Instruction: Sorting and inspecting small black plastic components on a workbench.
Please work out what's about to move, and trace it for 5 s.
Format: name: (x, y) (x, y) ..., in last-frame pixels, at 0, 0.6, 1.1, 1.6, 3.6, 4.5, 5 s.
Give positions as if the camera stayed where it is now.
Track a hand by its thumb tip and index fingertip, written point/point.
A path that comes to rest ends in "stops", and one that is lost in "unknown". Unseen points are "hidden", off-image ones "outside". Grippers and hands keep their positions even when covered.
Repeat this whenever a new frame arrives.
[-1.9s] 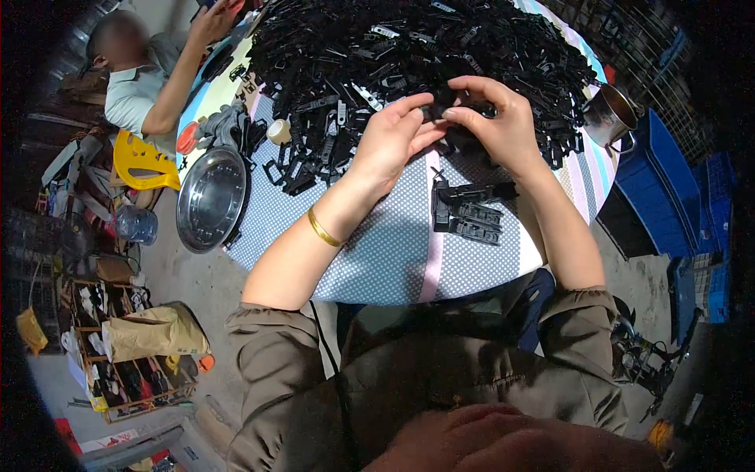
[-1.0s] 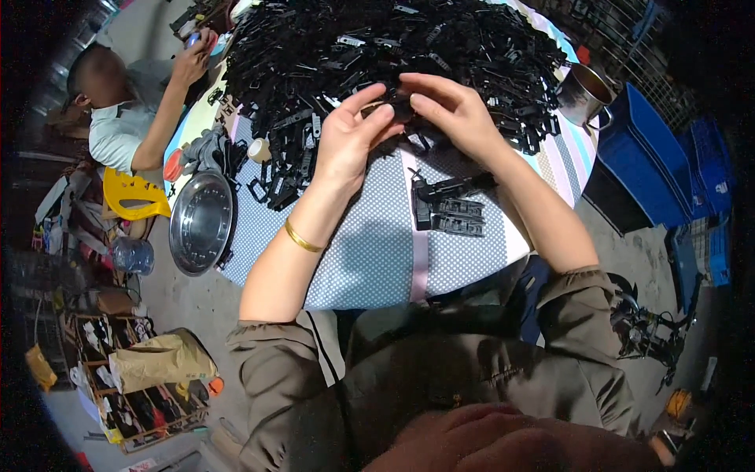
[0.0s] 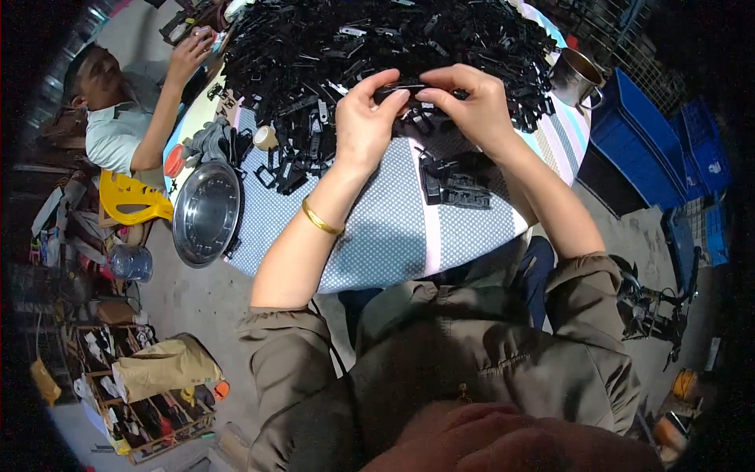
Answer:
stack of black plastic clips: (457, 184) (456, 181) (484, 244) hidden hidden hidden hidden
left hand: (405, 92)/(396, 74) (447, 147)/(453, 138) (471, 255)/(496, 222) (497, 286)/(517, 268) (457, 88)/(455, 77) (420, 84)/(418, 85) (408, 84)/(418, 88)
right hand: (424, 93)/(426, 75) (454, 163)/(447, 123) (475, 270)/(499, 212) (530, 262)/(533, 242) (483, 49)/(486, 44) (445, 91)/(442, 79) (443, 97)/(435, 85)

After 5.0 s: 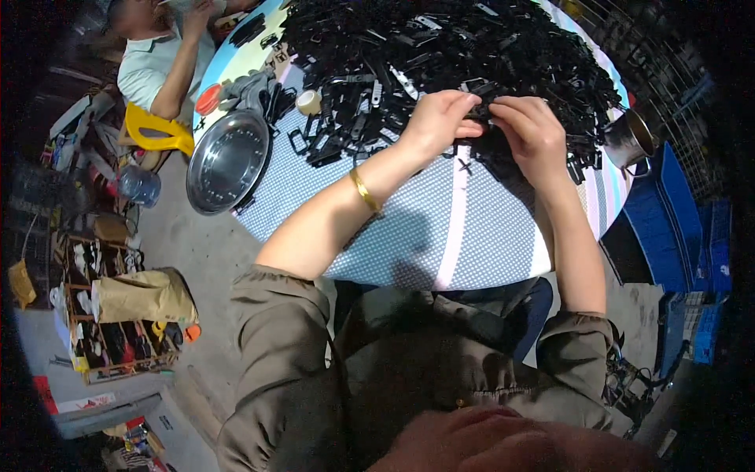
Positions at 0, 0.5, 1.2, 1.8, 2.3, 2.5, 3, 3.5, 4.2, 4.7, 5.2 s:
black plastic clip: (481, 113) (481, 113) (452, 81) (484, 114) (493, 124) (482, 114) (502, 125) (489, 217) stops
left hand: (472, 96)/(479, 102) (473, 107)/(483, 104) (433, 78)/(440, 73) (467, 110)/(480, 104) (482, 119)/(488, 107) (480, 116)/(482, 98) (493, 119)/(498, 103) (492, 159)/(500, 138) (493, 106)/(494, 100) (481, 92)/(481, 94) (474, 111)/(486, 112)
right hand: (502, 120)/(499, 107) (493, 126)/(490, 112) (493, 148)/(497, 133) (499, 123)/(505, 94) (489, 134)/(492, 111) (484, 126)/(484, 100) (536, 99)/(510, 93) (513, 128)/(519, 119) (544, 96)/(554, 75) (518, 116)/(519, 102) (503, 125)/(503, 119)

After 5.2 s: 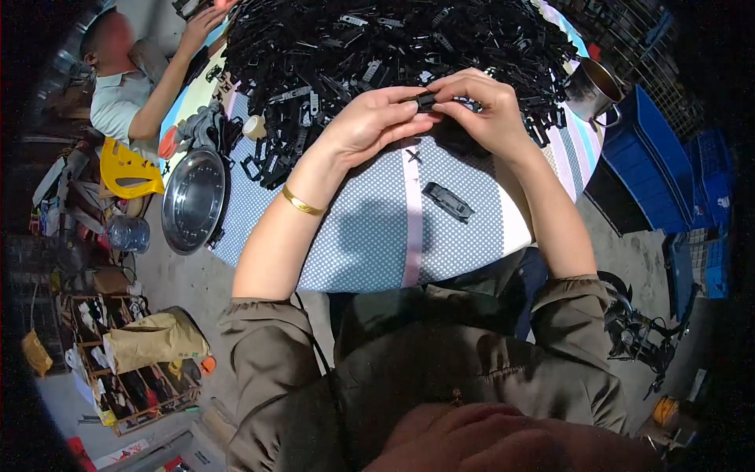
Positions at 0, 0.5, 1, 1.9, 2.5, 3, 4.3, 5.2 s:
black plastic clip: (425, 101) (421, 102) (411, 84) (428, 108) (419, 99) (424, 94) (451, 198) (451, 198)
left hand: (411, 97)/(427, 95) (410, 94)/(423, 90) (388, 81)/(397, 77) (414, 98)/(432, 103) (423, 106)/(415, 87) (427, 100)/(416, 83) (474, 186)/(475, 182) (462, 143)/(471, 138)
right hand: (444, 105)/(442, 98) (437, 112)/(432, 101) (456, 123)/(461, 108) (439, 106)/(436, 94) (441, 116)/(427, 101) (437, 115)/(428, 95) (556, 433)/(533, 448) (441, 44)/(450, 30)

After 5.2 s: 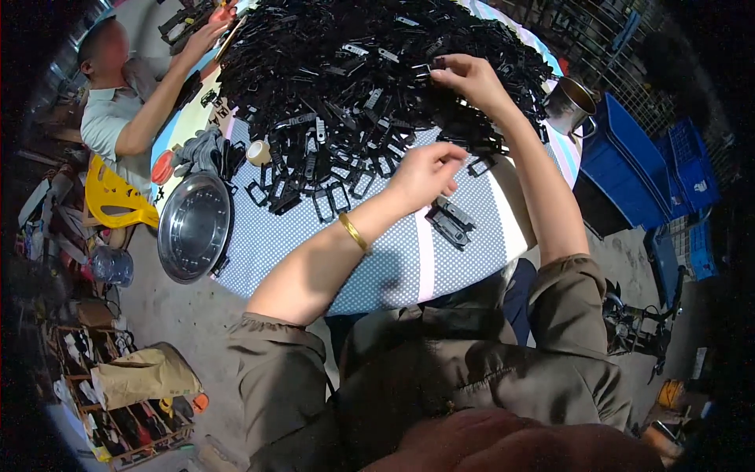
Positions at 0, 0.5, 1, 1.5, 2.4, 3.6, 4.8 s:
left hand: (458, 164)/(465, 159) (407, 111)/(400, 102) (425, 125)/(431, 116) (426, 90)/(422, 83) (404, 109)/(397, 94) (382, 103)/(393, 100) (420, 115)/(414, 99)
right hand: (433, 72)/(440, 58) (424, 118)/(427, 114) (475, 118)/(477, 121) (473, 67)/(476, 73) (430, 94)/(428, 98) (434, 116)/(434, 95) (424, 110)/(431, 99)

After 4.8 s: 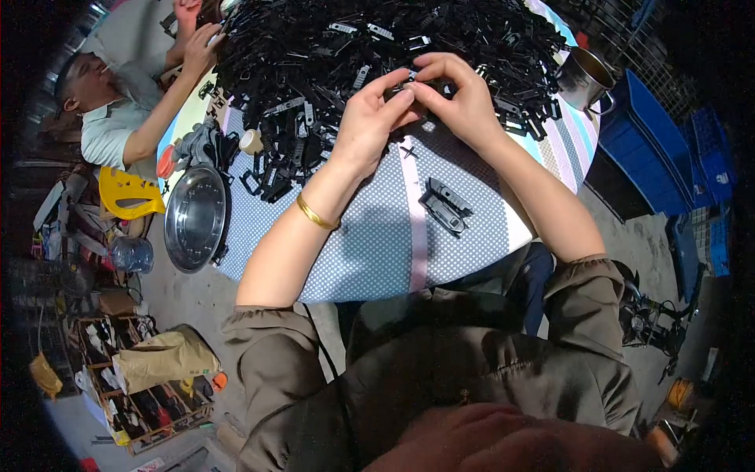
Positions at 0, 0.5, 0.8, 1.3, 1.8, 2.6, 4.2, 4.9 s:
black plastic clip: (409, 85) (434, 101) (440, 179) stops
black plastic clip: hidden hidden hidden hidden (406, 80) (399, 85) (439, 142) (415, 90)
left hand: (411, 92)/(407, 74) (418, 98)/(424, 82) (456, 158)/(456, 156) (404, 68)/(399, 65) (383, 75)/(391, 76) (373, 77)/(385, 86) (442, 139)/(445, 130) (385, 92)/(396, 85)
right hand: (415, 86)/(422, 73) (445, 90)/(431, 79) (473, 143)/(461, 123) (451, 72)/(454, 64) (429, 79)/(425, 68) (427, 90)/(418, 80) (470, 106)/(461, 100) (439, 94)/(425, 70)

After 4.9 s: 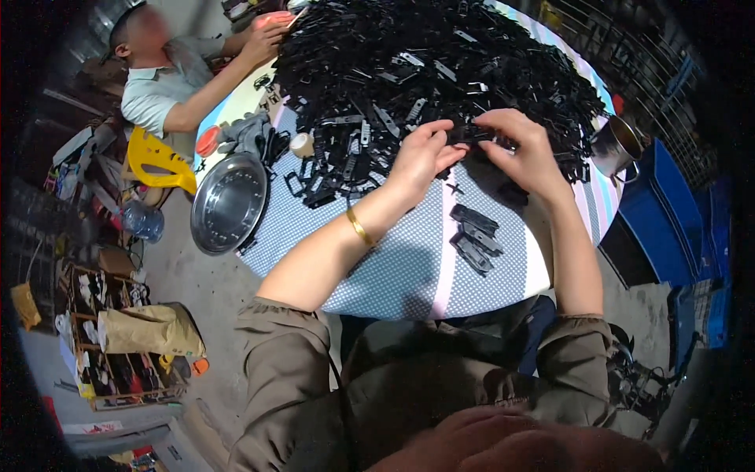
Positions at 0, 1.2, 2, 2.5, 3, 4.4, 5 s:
black plastic clip: (468, 135) (490, 194) (488, 210) stops
black plastic clip: hidden hidden hidden (461, 125) (444, 138) (449, 137) (460, 139)
left hand: (441, 130)/(451, 125) (491, 200)/(501, 186) (445, 134)/(430, 127) (445, 129)/(445, 122) (427, 114)/(442, 133) (448, 142)/(451, 129) (454, 141)/(459, 127)
right hand: (491, 144)/(483, 119) (507, 115)/(505, 109) (470, 142)/(466, 112) (482, 136)/(475, 112) (488, 122)/(490, 103) (462, 142)/(463, 132) (473, 149)/(472, 147)

